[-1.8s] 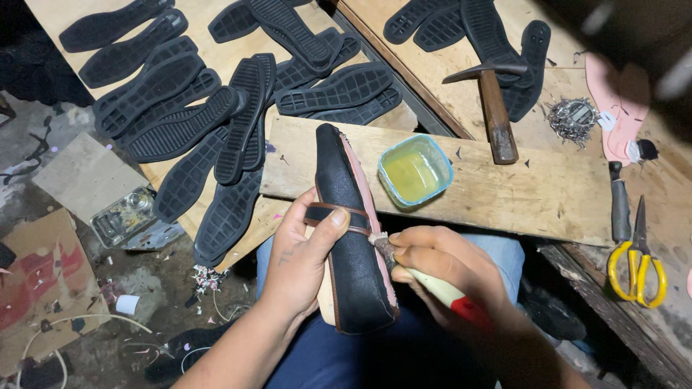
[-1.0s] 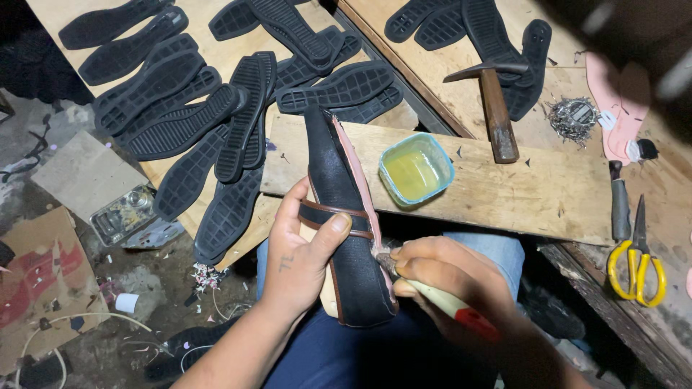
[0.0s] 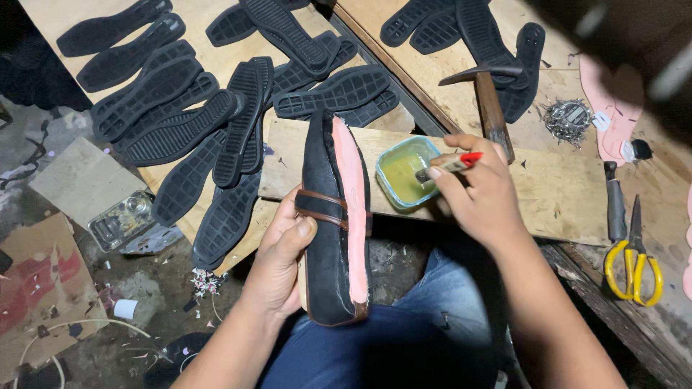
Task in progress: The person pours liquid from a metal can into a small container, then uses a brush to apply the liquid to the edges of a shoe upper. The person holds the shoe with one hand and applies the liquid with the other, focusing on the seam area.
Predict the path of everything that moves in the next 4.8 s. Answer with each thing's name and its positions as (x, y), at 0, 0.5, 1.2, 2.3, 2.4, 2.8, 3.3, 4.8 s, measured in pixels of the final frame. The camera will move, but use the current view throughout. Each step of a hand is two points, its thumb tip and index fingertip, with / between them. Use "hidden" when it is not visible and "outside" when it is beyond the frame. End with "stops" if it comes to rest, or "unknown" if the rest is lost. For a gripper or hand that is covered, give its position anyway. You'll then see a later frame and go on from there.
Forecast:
black loafer with brown strap: (333, 218) (318, 205) (353, 194) (350, 194) (349, 194) (344, 194) (351, 196) (345, 195)
cream brush with red tip: (450, 166) (449, 178) (452, 241) (449, 269) (447, 275) (452, 299) (448, 270) (449, 292)
left hand: (311, 222)/(323, 186) (277, 217)/(324, 201) (336, 225)/(328, 178) (342, 227)/(323, 177) (341, 226)/(322, 178) (336, 222)/(316, 179) (343, 227)/(321, 180) (333, 216)/(323, 182)
right hand: (438, 176)/(439, 168) (444, 184)/(442, 176) (423, 251)/(426, 231) (414, 272)/(418, 250) (413, 277)/(418, 255) (416, 299)/(422, 274) (416, 269)/(422, 247) (417, 292)/(420, 271)

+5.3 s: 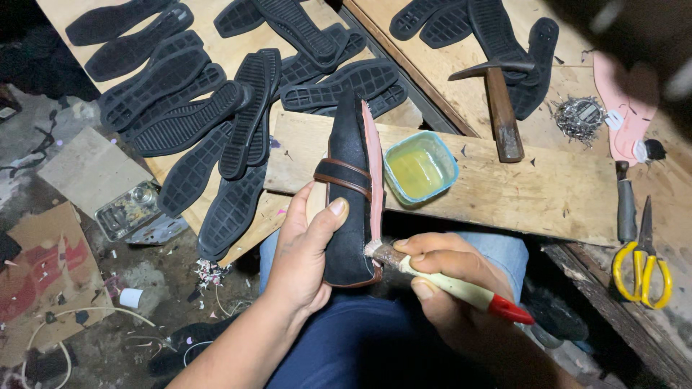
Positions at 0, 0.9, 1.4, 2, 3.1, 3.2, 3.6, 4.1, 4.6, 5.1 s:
black loafer with brown strap: (350, 189) (351, 196) (354, 199) (340, 203) (295, 192) (297, 192) (301, 198) (325, 216) (320, 241) (321, 254)
cream brush with red tip: (450, 284) (454, 283) (451, 282) (500, 239) (456, 173) (472, 180) (475, 186) (429, 260) (448, 253) (446, 267)
left hand: (339, 206)/(330, 176) (333, 202)/(345, 186) (332, 198)/(356, 192) (302, 207)/(341, 207) (283, 226)/(263, 200) (286, 229)/(262, 195) (312, 248)/(267, 188) (332, 273)/(306, 206) (346, 290)/(310, 209) (345, 303)/(316, 215)
right hand: (418, 283)/(421, 262) (424, 283)/(422, 266) (423, 284)/(419, 268) (464, 237)/(468, 221) (443, 179)/(446, 172) (451, 185)/(452, 177) (467, 185)/(456, 185) (395, 266)/(396, 242) (408, 266)/(405, 239) (403, 281)/(399, 253)

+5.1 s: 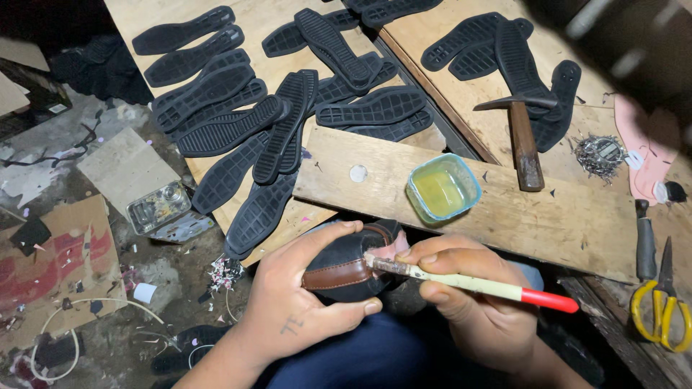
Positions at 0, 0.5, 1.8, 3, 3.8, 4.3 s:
black loafer with brown strap: (355, 261) (360, 267) (364, 267) (367, 268) (373, 273) (383, 273)
cream brush with red tip: (470, 283) (471, 279) (460, 289) (459, 289) (465, 289) (507, 236)
left hand: (373, 308)/(353, 225) (376, 313)/(364, 232) (378, 301)/(375, 245) (380, 296)/(378, 246) (380, 291)/(380, 253) (333, 212)/(355, 204)
right hand: (429, 292)/(428, 266) (431, 285)/(431, 259) (421, 286)/(426, 268) (423, 282)/(426, 265) (427, 288)/(430, 273) (468, 248)/(468, 231)

